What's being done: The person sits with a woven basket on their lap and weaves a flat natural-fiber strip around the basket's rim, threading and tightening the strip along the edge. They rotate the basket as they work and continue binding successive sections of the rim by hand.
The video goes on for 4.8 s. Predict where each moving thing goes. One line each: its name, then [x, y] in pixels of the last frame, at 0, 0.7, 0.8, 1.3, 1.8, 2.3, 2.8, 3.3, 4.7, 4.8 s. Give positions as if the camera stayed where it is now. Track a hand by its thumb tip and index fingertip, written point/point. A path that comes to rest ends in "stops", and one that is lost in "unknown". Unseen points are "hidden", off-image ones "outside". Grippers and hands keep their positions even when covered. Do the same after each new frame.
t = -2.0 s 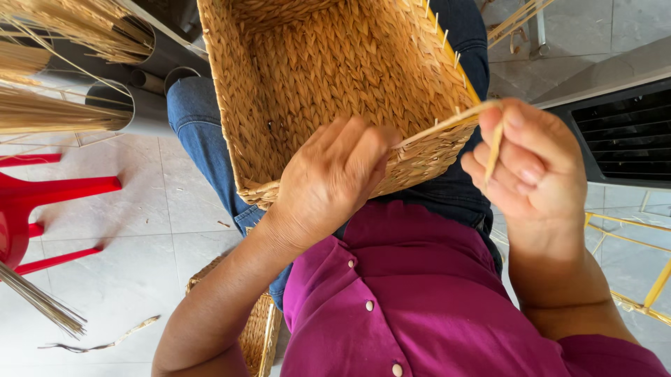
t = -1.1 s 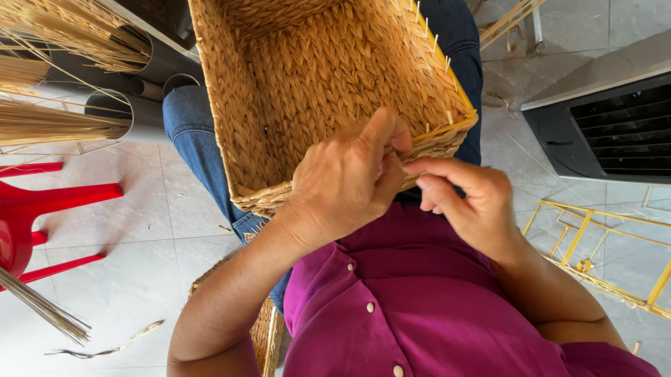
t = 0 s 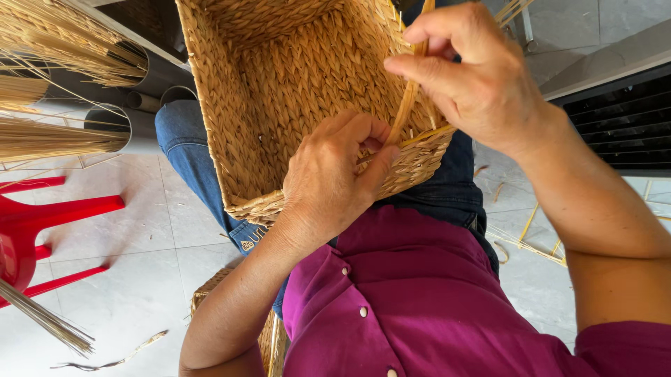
rectangular woven basket: [306, 90] [300, 103] [300, 102] [297, 102] [302, 101] stops
short tan fiber strip: [414, 79] [390, 104] [388, 103] [392, 134] [401, 186] [373, 70] [392, 109] [394, 127] [397, 94] [402, 92]
left hand: [394, 152]/[382, 143] [389, 153]/[371, 135] [389, 154]/[373, 136] [378, 153]/[375, 143] [379, 145]/[369, 143] [391, 142]/[379, 144] [391, 156]/[377, 146] [391, 160]/[379, 143] [404, 142]/[387, 142] [403, 142]/[389, 140]
right hand: [411, 63]/[388, 61] [397, 92]/[376, 91] [395, 96]/[374, 94] [409, 131]/[386, 107] [414, 212]/[421, 204] [398, 71]/[393, 60] [395, 93]/[381, 92] [398, 121]/[381, 114] [398, 92]/[381, 89] [400, 78]/[372, 76]

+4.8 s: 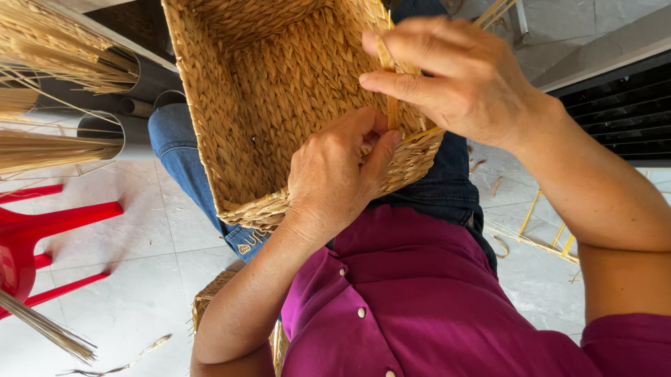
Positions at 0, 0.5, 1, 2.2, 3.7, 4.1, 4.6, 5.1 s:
short tan fiber strip: [391, 89] [399, 119] [395, 130] [416, 163] [405, 134] [408, 135] [410, 148] [415, 148]
left hand: [395, 138]/[381, 137] [406, 146]/[387, 136] [397, 152]/[379, 140] [399, 153]/[398, 143] [402, 151]/[387, 139] [402, 137]/[389, 140] [404, 131]/[392, 139] [401, 156]/[397, 141]
right hand: [389, 75]/[360, 74] [410, 106]/[393, 100] [407, 117]/[395, 110] [432, 190]/[443, 184] [415, 133]/[412, 125] [428, 141]/[431, 122] [408, 155]/[421, 156] [422, 163]/[429, 151]

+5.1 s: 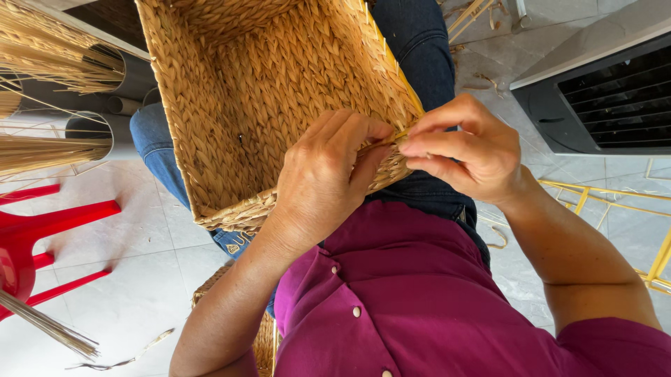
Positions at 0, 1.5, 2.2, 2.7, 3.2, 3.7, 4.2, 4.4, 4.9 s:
rectangular woven basket: [275, 99] [273, 100] [272, 100] [271, 99] [274, 101] [276, 102] [272, 78] [272, 69] [276, 72]
short tan fiber strip: [399, 142] [397, 122] [399, 126] [403, 125] [409, 130] [418, 137] hidden hidden hidden
left hand: [385, 151]/[380, 136] [412, 140]/[386, 128] [404, 140]/[384, 126] [394, 130]/[388, 128] [397, 115]/[386, 119] [402, 141]/[405, 126] [410, 156]/[409, 143] [408, 169]/[412, 151] [409, 179]/[413, 165]
right hand: [408, 158]/[414, 145] [407, 109]/[406, 103] [414, 125]/[418, 112] [427, 121]/[430, 122] [414, 133]/[419, 128] [424, 145]/[436, 139] outside outside outside

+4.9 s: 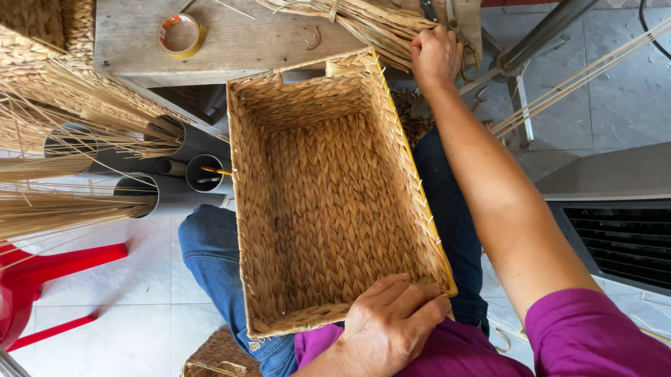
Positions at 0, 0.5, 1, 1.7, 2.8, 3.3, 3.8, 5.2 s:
rectangular woven basket: [328, 199] [328, 196] [324, 203] [322, 221] [330, 231] stops
long pale fiber strip: hidden hidden [419, 78] [442, 272] [469, 288] [462, 287] [439, 289] [443, 206]
left hand: [435, 314]/[442, 305] [432, 308]/[441, 301] [434, 310]/[441, 305] [463, 332]/[454, 311] [420, 298]/[425, 289] [427, 299]/[425, 292] [432, 299]/[422, 288] [432, 286]/[418, 285]
right hand: [401, 21]/[401, 22] [397, 22]/[403, 20] [475, 82]/[473, 77] [489, 259]/[475, 258] [487, 282]/[483, 276] [475, 283]/[469, 272] [433, 284]/[441, 282] unknown

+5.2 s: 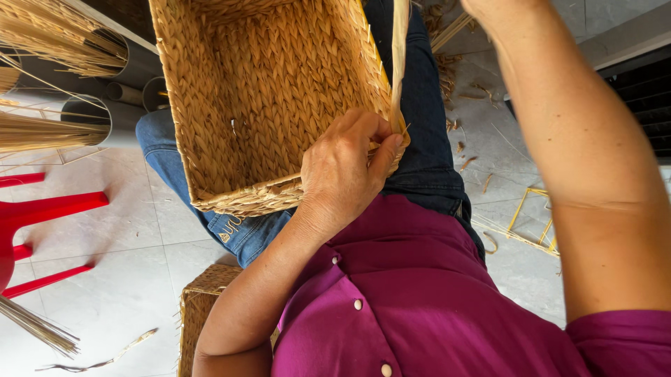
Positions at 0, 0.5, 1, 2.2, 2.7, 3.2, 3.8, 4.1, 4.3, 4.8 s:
long pale fiber strip: [401, 37] [428, 53] [400, 50] [403, 47] [386, 64] [377, 76] [371, 83] [360, 83] [362, 82] [367, 81]
left hand: [397, 139]/[383, 142] [394, 135]/[380, 139] [393, 134]/[379, 136] [396, 159]/[383, 137] [395, 143]/[377, 136] [395, 142]/[383, 134] [393, 142]/[385, 137] [392, 140]/[380, 142] [387, 136]/[375, 142] [387, 136]/[377, 142]

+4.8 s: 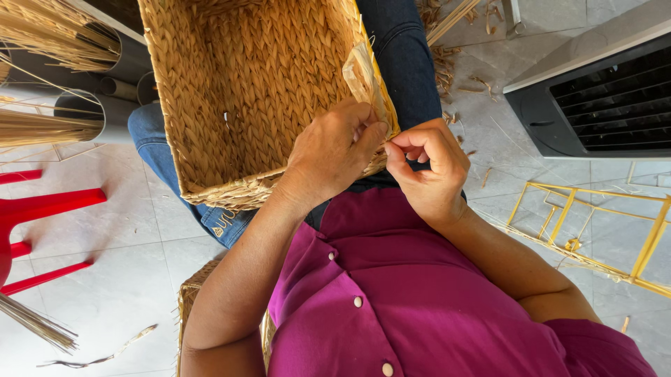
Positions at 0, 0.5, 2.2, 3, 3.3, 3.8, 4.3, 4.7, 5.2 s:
long pale fiber strip: [360, 71] [364, 71] [509, 80] [442, 58] [417, 50] [399, 64] [395, 62] [378, 61] [374, 62]
left hand: [381, 127]/[371, 134] [379, 127]/[371, 134] [379, 148]/[379, 132] [386, 143]/[376, 136] [385, 146]/[375, 135] [382, 148]/[373, 134] [387, 150]/[372, 138] [393, 127]/[374, 132] [392, 129]/[375, 132]
right hand: [387, 142]/[401, 142] [389, 144]/[403, 146] [606, 38]/[584, 66] unknown

